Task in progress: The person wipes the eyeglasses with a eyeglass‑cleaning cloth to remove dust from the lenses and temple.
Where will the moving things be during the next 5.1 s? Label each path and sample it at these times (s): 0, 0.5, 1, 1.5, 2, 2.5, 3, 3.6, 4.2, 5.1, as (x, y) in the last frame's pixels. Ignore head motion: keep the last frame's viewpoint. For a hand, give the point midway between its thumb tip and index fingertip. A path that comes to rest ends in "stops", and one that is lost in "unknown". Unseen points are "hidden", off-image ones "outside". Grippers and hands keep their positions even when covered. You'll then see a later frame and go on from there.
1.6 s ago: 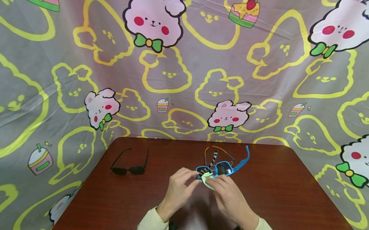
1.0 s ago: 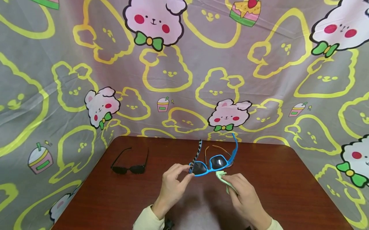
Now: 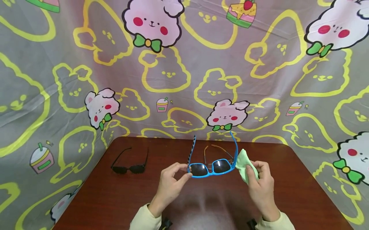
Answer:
blue-framed sunglasses: (210, 168) (211, 169) (212, 169) (213, 173) (213, 177) (213, 177) (213, 181) (211, 182) (211, 180) (205, 181)
light green cleaning cloth: (244, 165) (241, 166) (231, 169) (229, 170) (230, 168) (230, 167) (234, 165) (234, 164) (239, 163) (244, 160)
left hand: (191, 172) (193, 173) (193, 174) (195, 176) (197, 178) (198, 179) (198, 183) (197, 183) (197, 184) (195, 182)
right hand: (250, 167) (239, 170) (234, 168) (235, 166) (237, 167) (237, 164) (241, 162) (241, 161) (247, 160) (251, 157)

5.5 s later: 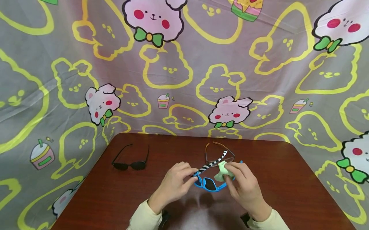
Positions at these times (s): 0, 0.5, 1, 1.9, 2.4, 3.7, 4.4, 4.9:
blue-framed sunglasses: (205, 182) (202, 185) (202, 189) (195, 205) (194, 206) (187, 206) (181, 207) (176, 196)
light green cleaning cloth: (224, 171) (208, 170) (206, 170) (206, 178) (209, 181) (217, 183) (223, 181) (233, 184)
left hand: (199, 176) (201, 179) (202, 179) (204, 184) (202, 186) (192, 183) (185, 180) (171, 172)
right hand: (226, 170) (211, 171) (208, 169) (206, 178) (210, 182) (218, 182) (224, 180) (234, 181)

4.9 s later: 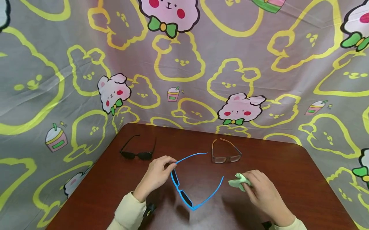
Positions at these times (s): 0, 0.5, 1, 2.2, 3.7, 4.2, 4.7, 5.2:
blue-framed sunglasses: (180, 188) (178, 181) (177, 166) (176, 158) stops
light green cleaning cloth: (239, 182) (243, 185) (250, 188) (253, 185) (245, 193) (246, 194) (247, 191) (248, 188)
left hand: (176, 165) (168, 159) (162, 156) (159, 153) (212, 158) (213, 161) (214, 165) (216, 161)
right hand: (240, 180) (245, 183) (247, 186) (252, 185) (245, 193) (247, 192) (247, 190) (249, 189)

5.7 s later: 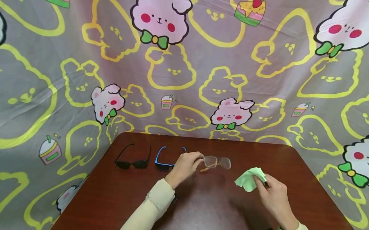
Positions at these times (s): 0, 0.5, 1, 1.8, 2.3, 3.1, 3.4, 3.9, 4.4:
light green cleaning cloth: (250, 179) (254, 170) (253, 165) (231, 167) (234, 163) (234, 162) (233, 163) stops
clear eyeglasses with orange temples: (217, 162) (219, 167) (220, 170) (221, 167) stops
left hand: (204, 160) (202, 166) (203, 171) (204, 167) stops
right hand: (255, 180) (260, 171) (260, 164) (234, 170) (236, 168) (234, 167) stops

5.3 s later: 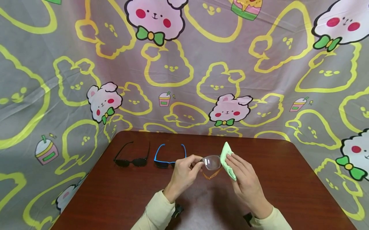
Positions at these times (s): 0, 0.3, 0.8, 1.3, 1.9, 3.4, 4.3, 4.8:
light green cleaning cloth: (227, 161) (222, 162) (214, 163) (215, 167) (216, 165) (231, 183) (242, 166) (242, 164)
clear eyeglasses with orange temples: (219, 162) (217, 162) (225, 158) (221, 158) (221, 159) (211, 153) (218, 164) (219, 166)
left hand: (205, 163) (206, 163) (207, 163) (204, 162) (204, 163) (195, 158) (199, 165) (199, 167)
right hand: (228, 166) (224, 166) (216, 169) (218, 174) (219, 172) (233, 181) (244, 167) (242, 164)

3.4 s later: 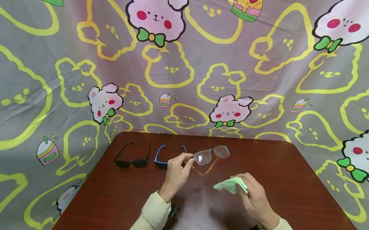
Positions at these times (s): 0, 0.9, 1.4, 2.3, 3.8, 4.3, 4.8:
light green cleaning cloth: (231, 185) (243, 167) (243, 166) (240, 163) (243, 167) (244, 164) (225, 169)
clear eyeglasses with orange temples: (212, 155) (219, 165) (220, 167) (219, 169) (210, 159) (212, 162) (215, 162)
left hand: (195, 159) (199, 166) (199, 168) (199, 165) (194, 164) (195, 166) (198, 166)
right hand: (234, 182) (245, 169) (243, 165) (243, 167) (251, 166) (252, 166) (233, 179)

